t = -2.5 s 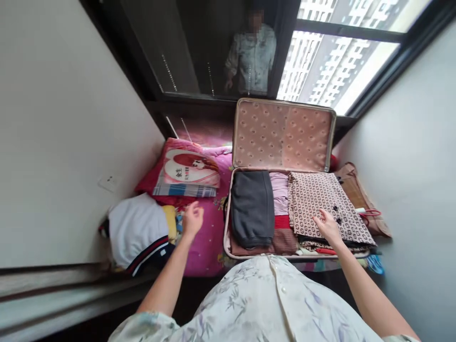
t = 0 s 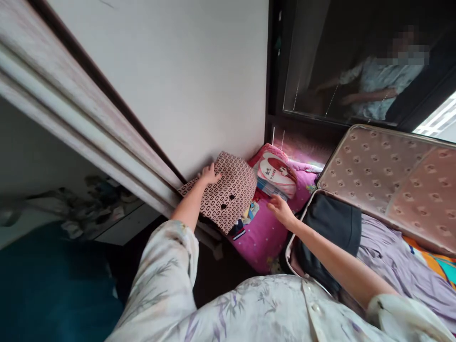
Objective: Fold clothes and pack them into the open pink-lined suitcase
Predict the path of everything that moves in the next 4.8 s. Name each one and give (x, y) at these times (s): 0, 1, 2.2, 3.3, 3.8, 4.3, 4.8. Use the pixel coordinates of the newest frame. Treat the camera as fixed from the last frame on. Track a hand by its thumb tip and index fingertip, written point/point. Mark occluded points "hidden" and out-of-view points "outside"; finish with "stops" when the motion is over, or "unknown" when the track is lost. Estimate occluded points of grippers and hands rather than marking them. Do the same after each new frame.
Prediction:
brown patterned garment with black buttons: (222, 193) (239, 195) stops
dark grey folded garment: (329, 233) (331, 238) (327, 256) (294, 223) stops
lilac garment: (399, 266) (399, 266) (399, 266) (396, 251) (411, 258) (386, 197) (264, 160)
left hand: (223, 174)/(220, 170) (331, 208)/(328, 195) (266, 225)/(258, 227) (365, 258)/(380, 237) (359, 239)/(367, 234) (331, 179)/(332, 173) (248, 153)/(250, 146)
right hand: (272, 210)/(273, 203) (388, 312)/(380, 304) (381, 298)/(371, 288) outside/(403, 338) outside outside/(407, 330) (379, 315)/(372, 305)

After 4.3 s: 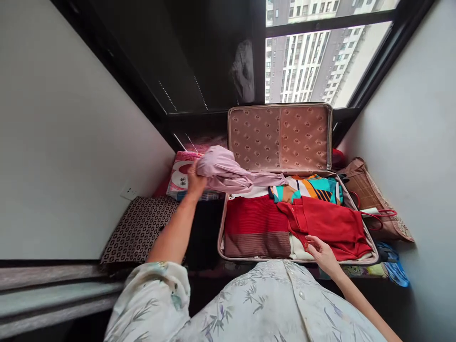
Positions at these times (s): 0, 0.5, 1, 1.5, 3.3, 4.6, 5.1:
lilac garment: (228, 171) (123, 189) (162, 163) (188, 180) stops
plain red garment: (329, 226) (329, 226) (329, 226) (329, 226) (326, 243) (307, 182) (280, 177)
teal and orange patterned garment: (310, 189) (310, 189) (310, 189) (310, 189) (310, 189) (340, 188) (288, 190)
left hand: (210, 169)/(208, 164) (112, 185)/(107, 177) (132, 147)/(126, 141) (192, 191)/(194, 184) (317, 233)/(308, 235) (291, 175)/(295, 173) (256, 174)/(268, 171)
right hand: (306, 244)/(303, 239) (285, 245)/(285, 239) (279, 248)/(280, 243) (287, 249)/(287, 244) (344, 237)/(338, 232) (319, 191)/(313, 182) (304, 179)/(298, 174)

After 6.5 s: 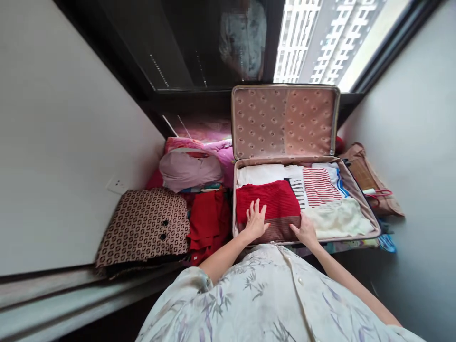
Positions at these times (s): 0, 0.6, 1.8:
red and brown knit sweater: (269, 211) (256, 209) (237, 231)
left hand: (267, 224)/(267, 206) (254, 215)/(253, 211) (218, 221)/(233, 220)
right hand: (293, 223)/(296, 211) (266, 222)/(260, 206) (242, 228)/(242, 213)

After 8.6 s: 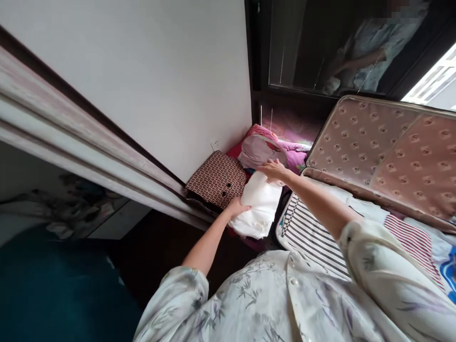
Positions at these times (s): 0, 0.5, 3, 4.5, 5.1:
white folded garment: (258, 203) (248, 199) (263, 198) stops
black and white striped garment: (313, 237) (313, 237) (302, 217) hidden (232, 186)
red and white striped garment: (413, 245) (413, 245) (422, 263) hidden (243, 200)
left hand: (249, 210)/(247, 203) (246, 220)/(244, 211) (295, 228)/(288, 221) unknown
right hand: (263, 168)/(264, 168) (326, 241)/(321, 226) (384, 265)/(397, 259) (348, 237)/(342, 232) (333, 244)/(332, 241)

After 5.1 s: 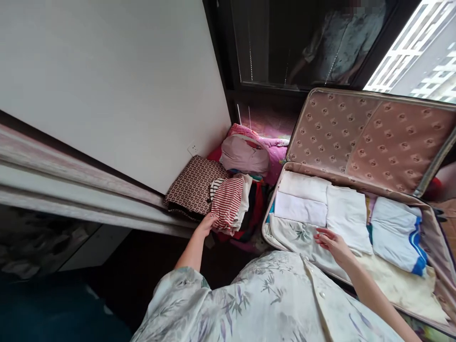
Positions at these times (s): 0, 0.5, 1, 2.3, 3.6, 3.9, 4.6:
white folded cloth: (348, 218) (348, 218) (348, 218) (352, 214) (319, 196) stops
small white folded garment: (304, 186) (304, 186) (304, 186) (302, 199) hidden hidden hidden
pale lavender folded garment: (300, 209) (300, 209) (300, 209) (301, 210) (314, 213) (314, 213) hidden
pale bamboo-print garment: (299, 237) (299, 237) (299, 237) (299, 237) (299, 237) (299, 238) (306, 219)
left hand: (222, 213)/(221, 210) (257, 208)/(256, 200) (304, 196)/(311, 193) (299, 212)/(307, 204) (278, 228)/(281, 222) (277, 242)/(282, 236) unknown
right hand: (316, 234)/(316, 230) (320, 237)/(318, 232) (350, 259)/(345, 254) (346, 223)/(351, 222) (327, 193)/(324, 181) unknown

